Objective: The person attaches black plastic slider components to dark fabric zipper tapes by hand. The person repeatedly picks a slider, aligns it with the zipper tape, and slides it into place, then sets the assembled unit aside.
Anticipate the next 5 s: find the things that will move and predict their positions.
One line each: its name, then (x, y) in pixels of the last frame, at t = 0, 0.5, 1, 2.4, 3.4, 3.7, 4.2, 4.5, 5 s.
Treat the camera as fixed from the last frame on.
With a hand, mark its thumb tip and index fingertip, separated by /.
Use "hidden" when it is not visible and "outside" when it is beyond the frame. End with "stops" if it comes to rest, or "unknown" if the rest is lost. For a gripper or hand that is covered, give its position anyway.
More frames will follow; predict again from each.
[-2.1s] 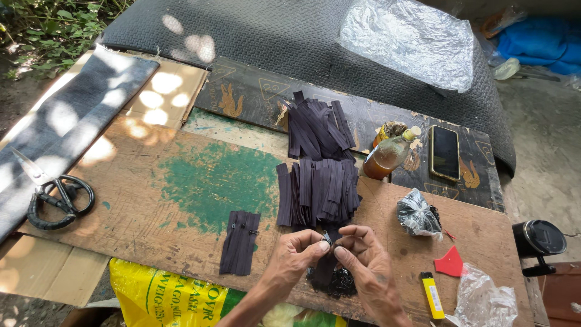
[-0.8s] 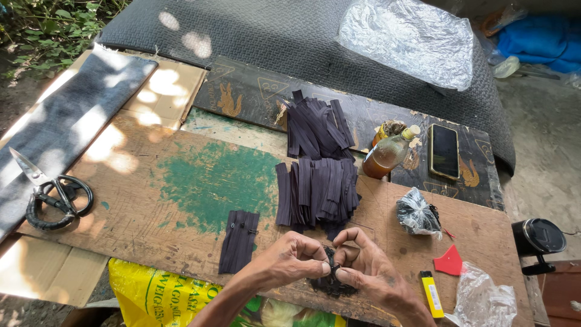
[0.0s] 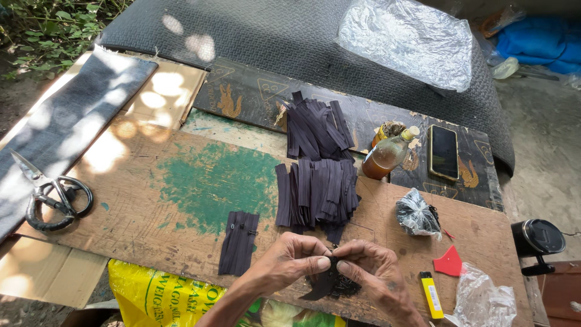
dark zipper tape: (324, 281) (326, 280) (331, 279) (325, 266) (318, 259) (318, 260) (318, 270) (313, 271) (318, 277)
left hand: (328, 263)/(331, 263) (329, 263)/(330, 264) (331, 261)/(332, 261) (325, 245)/(328, 246) (310, 228)/(323, 232) (322, 256)/(323, 231) (324, 258)/(325, 249) (322, 250)/(325, 248) (322, 257)/(328, 257)
right hand: (342, 269)/(337, 257) (341, 269)/(336, 260) (341, 263)/(340, 256) (336, 265)/(346, 249) (332, 246)/(329, 245) (327, 250)/(328, 244) (349, 229)/(348, 223) (346, 244)/(343, 239) (340, 251)/(335, 244)

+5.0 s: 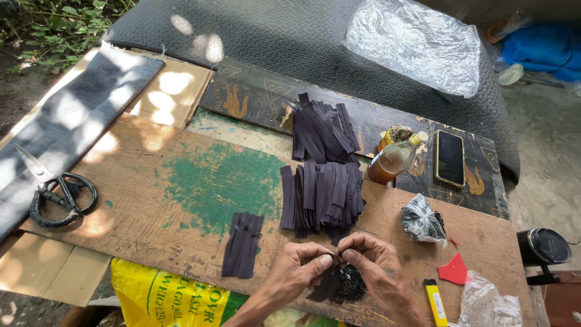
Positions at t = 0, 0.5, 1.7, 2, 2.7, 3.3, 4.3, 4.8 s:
dark zipper tape: (325, 281) (320, 287) (331, 277) (331, 277) (332, 279) (334, 279) (335, 278) (334, 289)
left hand: (330, 260)/(335, 260) (331, 263)/(333, 266) (328, 262)/(326, 266) (329, 267)/(326, 271) (333, 268)/(332, 271) (332, 267)/(335, 267) stops
right hand: (347, 255)/(342, 248) (344, 258)/(340, 254) (343, 271)/(341, 242) (341, 275)/(338, 244) (343, 271)/(340, 257) stops

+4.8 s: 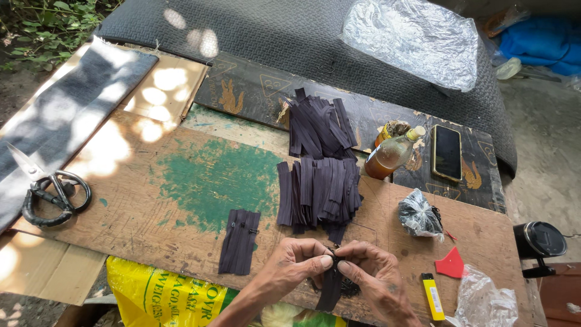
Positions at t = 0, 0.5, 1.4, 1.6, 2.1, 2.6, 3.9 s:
dark zipper tape: (330, 287) (331, 285) (334, 284) (337, 284) (337, 283) (336, 280) (338, 274)
right hand: (343, 268)/(338, 255) (343, 269)/(339, 256) (347, 265)/(342, 254) (348, 264)/(343, 253) (348, 265)/(344, 255) (345, 263)/(350, 244) (342, 258)/(343, 257)

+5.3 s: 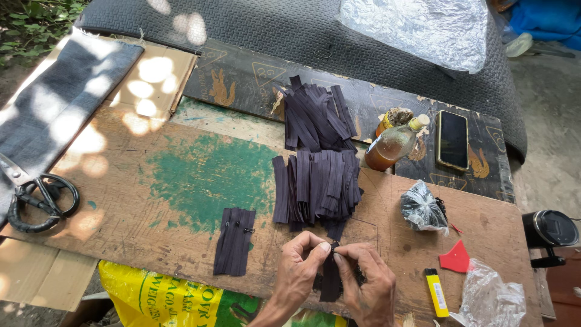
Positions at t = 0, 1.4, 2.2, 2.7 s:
dark zipper tape: (330, 274) (239, 246) stops
dark zipper tape: hidden hidden (352, 194) (352, 253)
left hand: (327, 244)/(328, 251) (250, 224)/(252, 229) (253, 251)/(221, 221) (311, 208)/(286, 182)
right hand: (339, 257)/(341, 251) (343, 225)/(341, 221) (345, 187)/(344, 182) (362, 226)/(368, 208)

